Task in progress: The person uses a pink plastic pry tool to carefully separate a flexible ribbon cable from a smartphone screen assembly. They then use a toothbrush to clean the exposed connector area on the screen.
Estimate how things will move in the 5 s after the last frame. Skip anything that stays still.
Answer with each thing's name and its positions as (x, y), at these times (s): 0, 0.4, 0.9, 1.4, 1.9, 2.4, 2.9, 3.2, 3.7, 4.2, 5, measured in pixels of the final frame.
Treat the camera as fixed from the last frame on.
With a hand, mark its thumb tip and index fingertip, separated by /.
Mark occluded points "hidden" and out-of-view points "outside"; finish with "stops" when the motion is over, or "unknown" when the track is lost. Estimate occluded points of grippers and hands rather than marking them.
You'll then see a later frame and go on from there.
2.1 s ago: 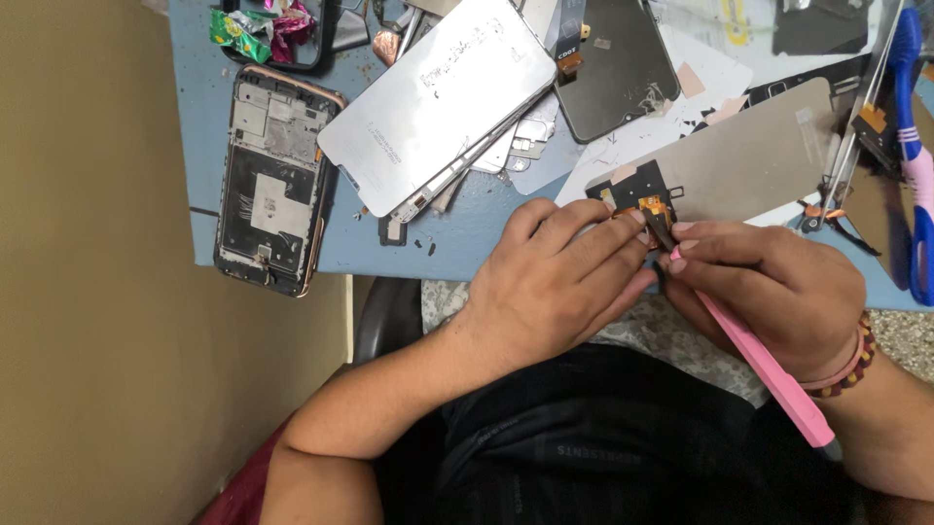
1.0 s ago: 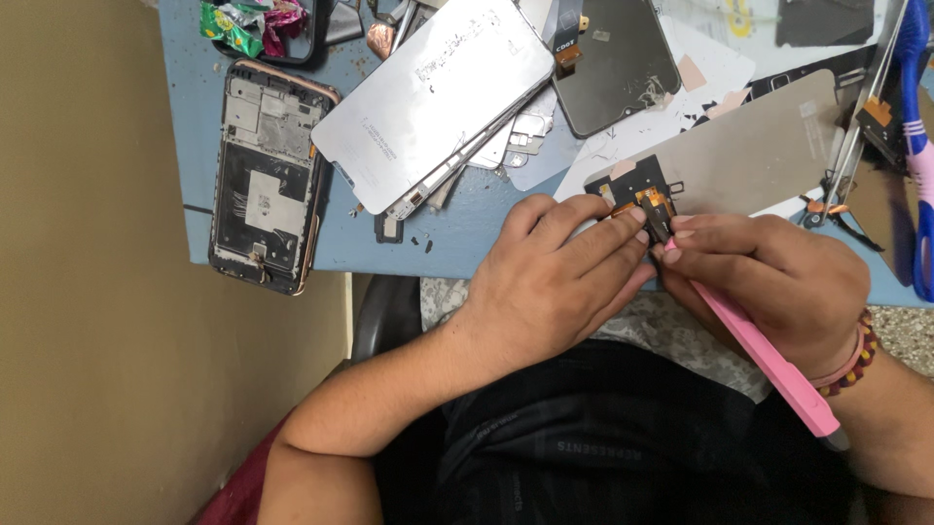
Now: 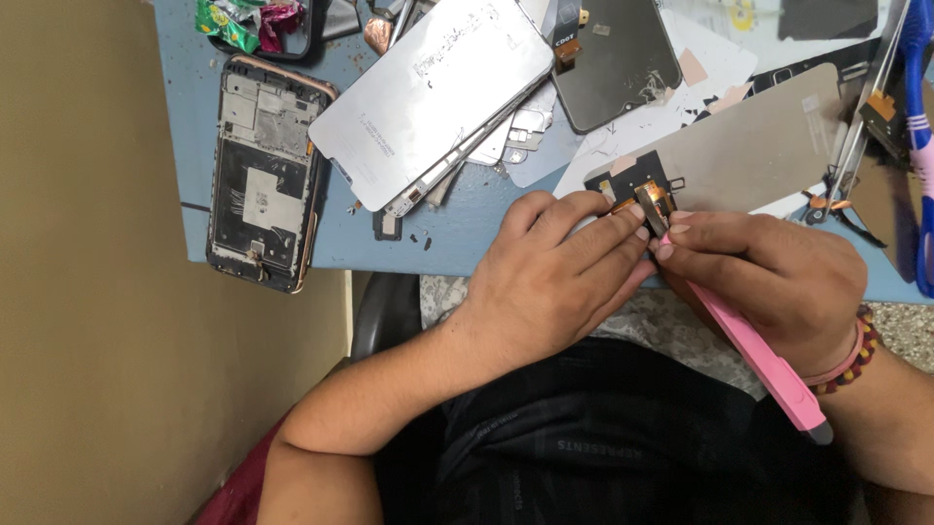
pink utility knife: (737, 328) (737, 326) (759, 325) (754, 324) (744, 325) (747, 324) (759, 329) (755, 327) (757, 325) (761, 321) (803, 313)
left hand: (646, 270)/(641, 238) (644, 268)/(640, 238) (645, 268)/(639, 235) (643, 267)/(640, 232) (644, 268)/(641, 233) (646, 270)/(639, 233) (648, 268)/(651, 219) (647, 271)/(648, 220) (646, 271)/(647, 221) (645, 270)/(646, 220) (646, 265)/(652, 215)
right hand: (658, 268)/(662, 246) (658, 266)/(667, 246) (664, 269)/(677, 249) (663, 268)/(674, 246) (661, 270)/(668, 247) (668, 264)/(680, 242) (667, 266)/(681, 247) (667, 267)/(677, 247) (663, 266)/(685, 247) (665, 267)/(678, 248) (682, 243)/(711, 229)

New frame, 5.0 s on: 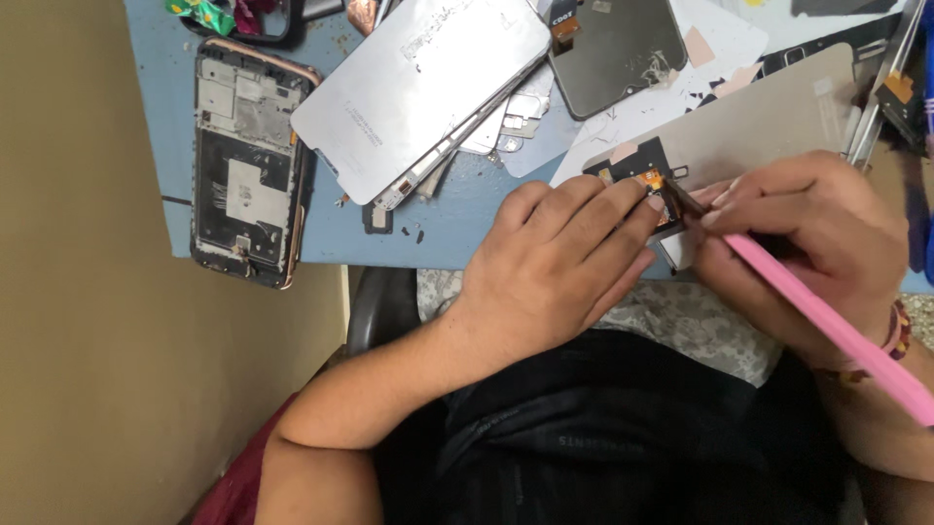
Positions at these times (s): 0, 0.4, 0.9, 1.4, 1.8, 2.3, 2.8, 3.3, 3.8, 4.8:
pink utility knife: (811, 306) (815, 277) (813, 267) (806, 291) (804, 286) (795, 296) (773, 329) (783, 329) stops
left hand: (647, 256)/(653, 204) (645, 266)/(647, 216) (643, 263)/(634, 228) (641, 260)/(639, 221) (640, 259)/(634, 223) stops
right hand: (685, 233)/(716, 218) (694, 244)/(718, 213) (688, 237)/(710, 215) (680, 254)/(697, 236) (680, 255)/(695, 235) (672, 261)/(686, 242) (660, 264)/(668, 248) (654, 271)/(674, 245) (661, 271)/(682, 252) (660, 265)/(678, 251)

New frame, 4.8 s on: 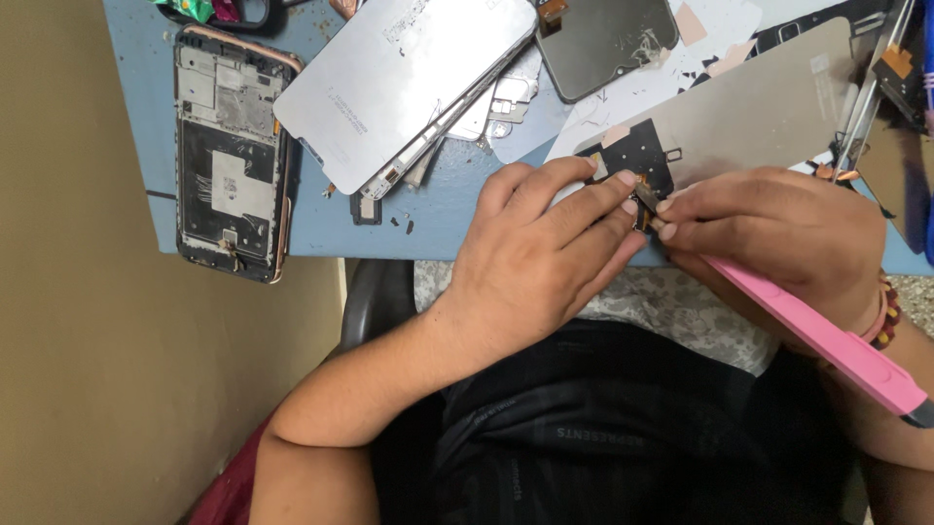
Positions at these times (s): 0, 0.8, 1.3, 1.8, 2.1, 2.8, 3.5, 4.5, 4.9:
pink utility knife: (784, 306) (798, 304) (796, 308) (803, 291) (807, 280) (785, 321) (778, 322) (771, 321) (769, 322)
left hand: (636, 245)/(629, 211) (635, 241)/(627, 209) (624, 230)/(626, 201) (619, 235)/(628, 200) (626, 233)/(628, 198) stops
right hand: (658, 250)/(676, 234) (665, 253)/(685, 234) (663, 254)/(684, 235) (672, 245)/(688, 228) (680, 242)/(705, 225) (659, 268)/(678, 246) (659, 255)/(677, 237) stops

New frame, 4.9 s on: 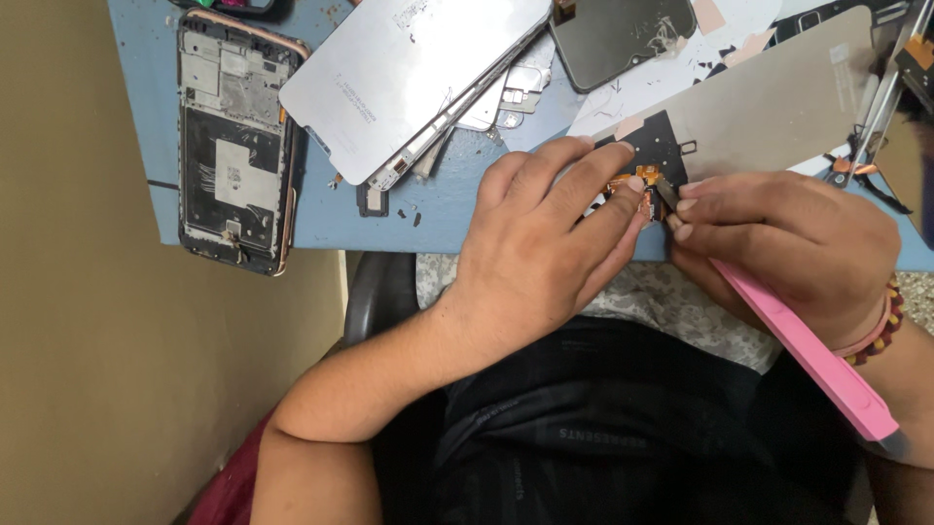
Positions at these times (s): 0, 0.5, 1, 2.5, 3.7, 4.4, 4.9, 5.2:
pink utility knife: (781, 321) (783, 322) (777, 320) (773, 320) (779, 329) (774, 326) (764, 326) (804, 323)
right hand: (669, 247)/(689, 231) (669, 253)/(683, 235) (665, 246)/(688, 232) (664, 245)/(686, 232) (663, 260)/(683, 243) (660, 244)/(687, 230) (664, 239)/(691, 227) (678, 225)/(723, 212)

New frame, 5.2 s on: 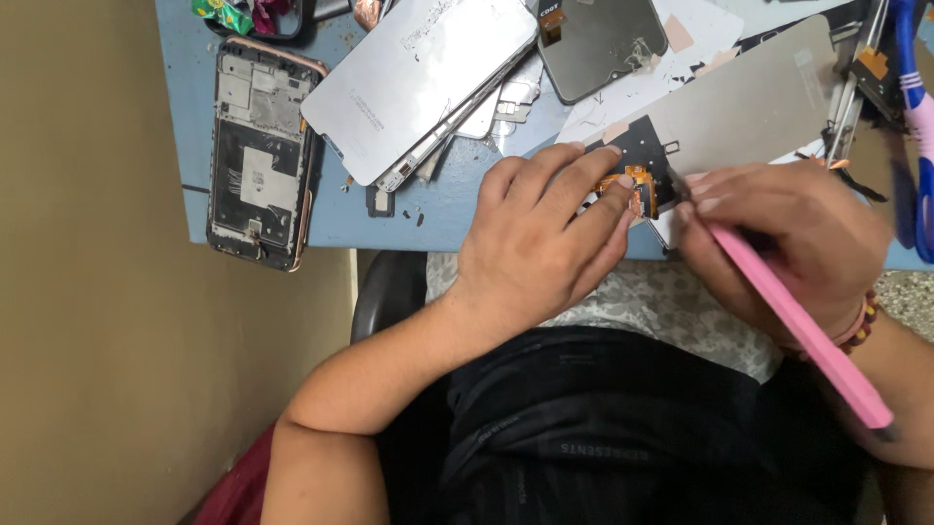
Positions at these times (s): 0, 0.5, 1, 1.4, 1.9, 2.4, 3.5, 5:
pink utility knife: (781, 303) (805, 286) (793, 286) (795, 284) (791, 282) (792, 271) (788, 275) (793, 219)
right hand: (664, 217)/(703, 203) (677, 224)/(716, 210) (671, 243)/(698, 230) (671, 244)/(698, 228) (667, 236)/(693, 221) (667, 226)/(690, 209) (667, 232)/(684, 213) (692, 200)/(717, 182)

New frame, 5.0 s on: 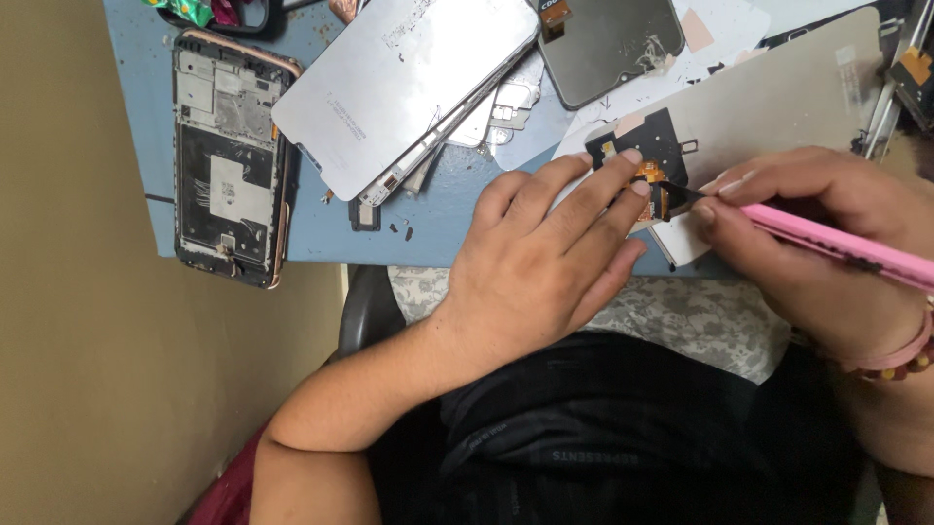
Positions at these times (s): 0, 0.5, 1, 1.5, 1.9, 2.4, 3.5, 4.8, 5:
pink utility knife: (817, 238) (827, 218) (829, 211) (826, 209) (823, 206) (828, 225) (776, 324) (784, 313) (784, 317)
right hand: (706, 212)/(734, 194) (718, 199)/(744, 186) (721, 192)/(749, 176) (717, 192)/(746, 178) (714, 188)/(741, 173) (708, 208)/(734, 194) (669, 255)/(689, 242) (669, 242)/(696, 228) (671, 250)/(697, 237)

